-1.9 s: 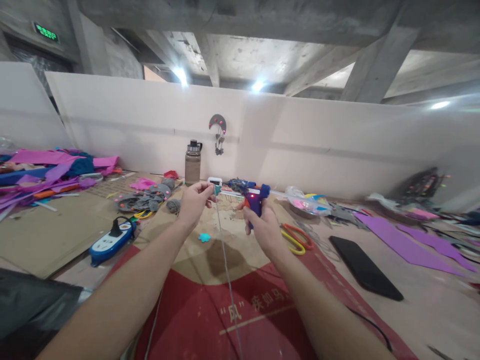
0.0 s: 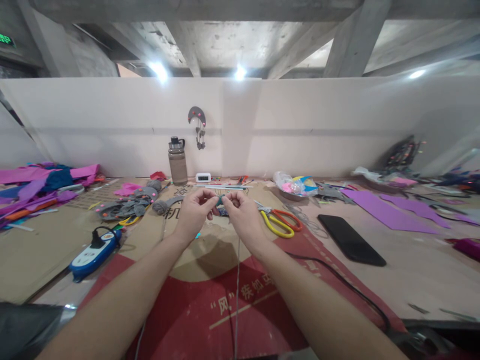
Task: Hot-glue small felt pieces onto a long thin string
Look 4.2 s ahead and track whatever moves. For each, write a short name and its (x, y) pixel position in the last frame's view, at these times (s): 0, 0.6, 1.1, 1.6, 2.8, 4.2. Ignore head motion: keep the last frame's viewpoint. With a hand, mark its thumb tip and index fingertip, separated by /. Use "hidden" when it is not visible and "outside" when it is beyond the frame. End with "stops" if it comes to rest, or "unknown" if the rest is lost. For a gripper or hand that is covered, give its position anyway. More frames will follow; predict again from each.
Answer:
thin string with teal felt piece: (220, 201) (220, 202) (222, 202) (222, 206) (199, 195) (185, 191)
left hand: (219, 198)/(217, 200) (219, 198)/(217, 199) (221, 198)/(221, 198) (223, 201)/(224, 203) (199, 192)/(197, 194) (184, 187)/(181, 187)
right hand: (224, 197)/(225, 202) (224, 197)/(226, 199) (226, 197)/(226, 201) (225, 200)/(225, 205) (221, 204)/(220, 209) (221, 215)/(220, 222)

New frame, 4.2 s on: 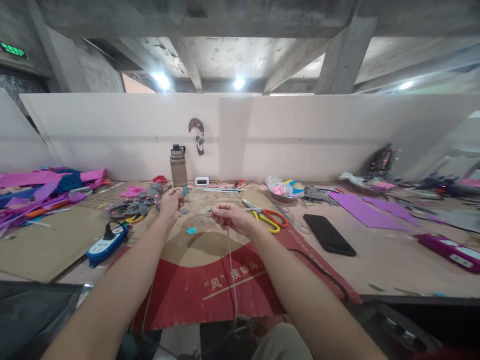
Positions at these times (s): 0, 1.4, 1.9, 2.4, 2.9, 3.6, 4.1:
thin string with teal felt piece: (185, 192) (198, 195) (204, 197) (204, 198) (206, 202) stops
left hand: (184, 189)/(182, 189) (197, 192)/(196, 194) (203, 194)/(202, 197) (203, 194)/(202, 197) (207, 199)/(206, 201) stops
right hand: (215, 210)/(214, 217) (213, 203)/(215, 211) (212, 193)/(213, 193) (212, 200)/(211, 201) (211, 204)/(209, 206) stops

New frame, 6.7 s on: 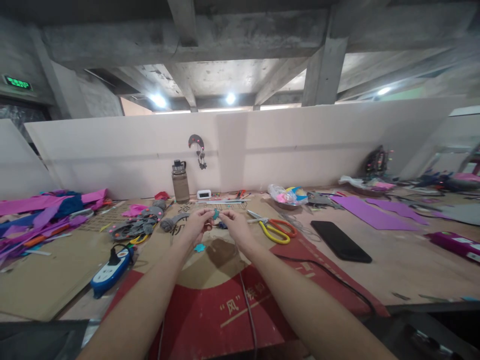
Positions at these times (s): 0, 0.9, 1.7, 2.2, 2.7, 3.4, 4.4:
blue hot glue gun: (222, 225) (222, 225) (234, 198) (223, 201) (222, 204) stops
thin string with teal felt piece: (216, 215) (194, 204) (201, 205) stops
left hand: (216, 211)/(214, 214) (194, 202)/(192, 203) (201, 204)/(200, 205) stops
right hand: (221, 214)/(219, 218) (234, 218)/(238, 225) (229, 211)/(230, 200) (222, 214)/(221, 208) stops

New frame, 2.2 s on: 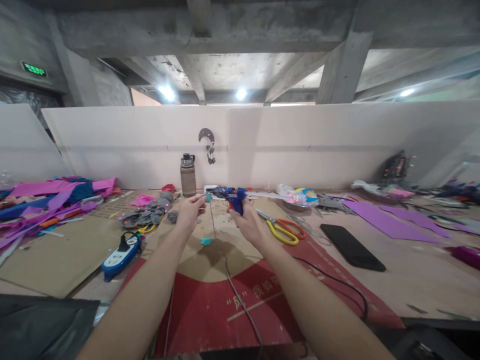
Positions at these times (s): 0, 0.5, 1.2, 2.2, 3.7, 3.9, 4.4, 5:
blue hot glue gun: (233, 196) (231, 199) (230, 199) (231, 200) (231, 201) (243, 197) (240, 221) (234, 219)
thin string with teal felt piece: (209, 198) (209, 199) (210, 199) (210, 198) (206, 196) (206, 196) (215, 200) (226, 205)
left hand: (208, 197)/(207, 198) (210, 198)/(209, 197) (210, 197)/(209, 198) (210, 197)/(210, 197) (206, 195)/(205, 195) (206, 196)/(204, 195) (215, 200)/(215, 199) (227, 204)/(226, 204)
right hand: (231, 209)/(230, 204) (230, 211)/(229, 202) (230, 211)/(229, 202) (230, 210)/(230, 202) (230, 211)/(231, 203) (239, 205)/(238, 205) (241, 209)/(244, 208) (231, 207)/(231, 207)

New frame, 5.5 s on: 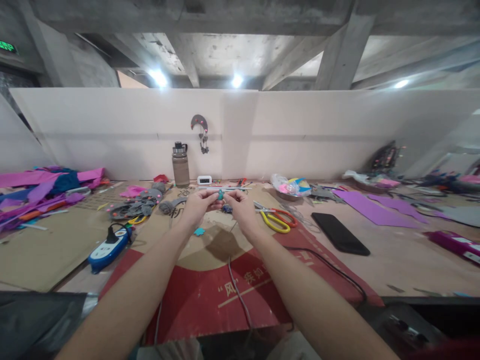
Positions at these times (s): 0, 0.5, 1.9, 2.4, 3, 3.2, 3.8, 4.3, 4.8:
left hand: (221, 195)/(221, 193) (222, 195)/(221, 194) (221, 195)/(221, 198) (219, 197)/(217, 201) (216, 195)/(218, 198) (216, 194)/(218, 198) (204, 192)/(190, 199) (199, 185)/(193, 199) (202, 187)/(196, 199)

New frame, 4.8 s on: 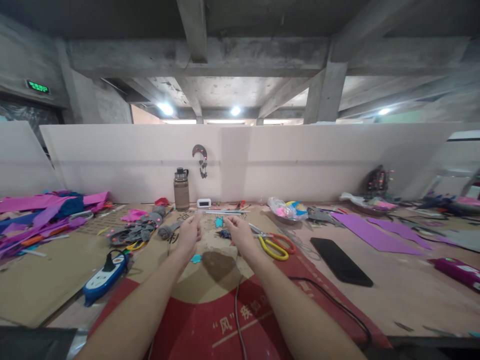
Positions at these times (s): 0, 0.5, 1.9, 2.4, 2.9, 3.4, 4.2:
left hand: (202, 212)/(196, 224) (204, 213)/(197, 223) (219, 225)/(219, 227) stops

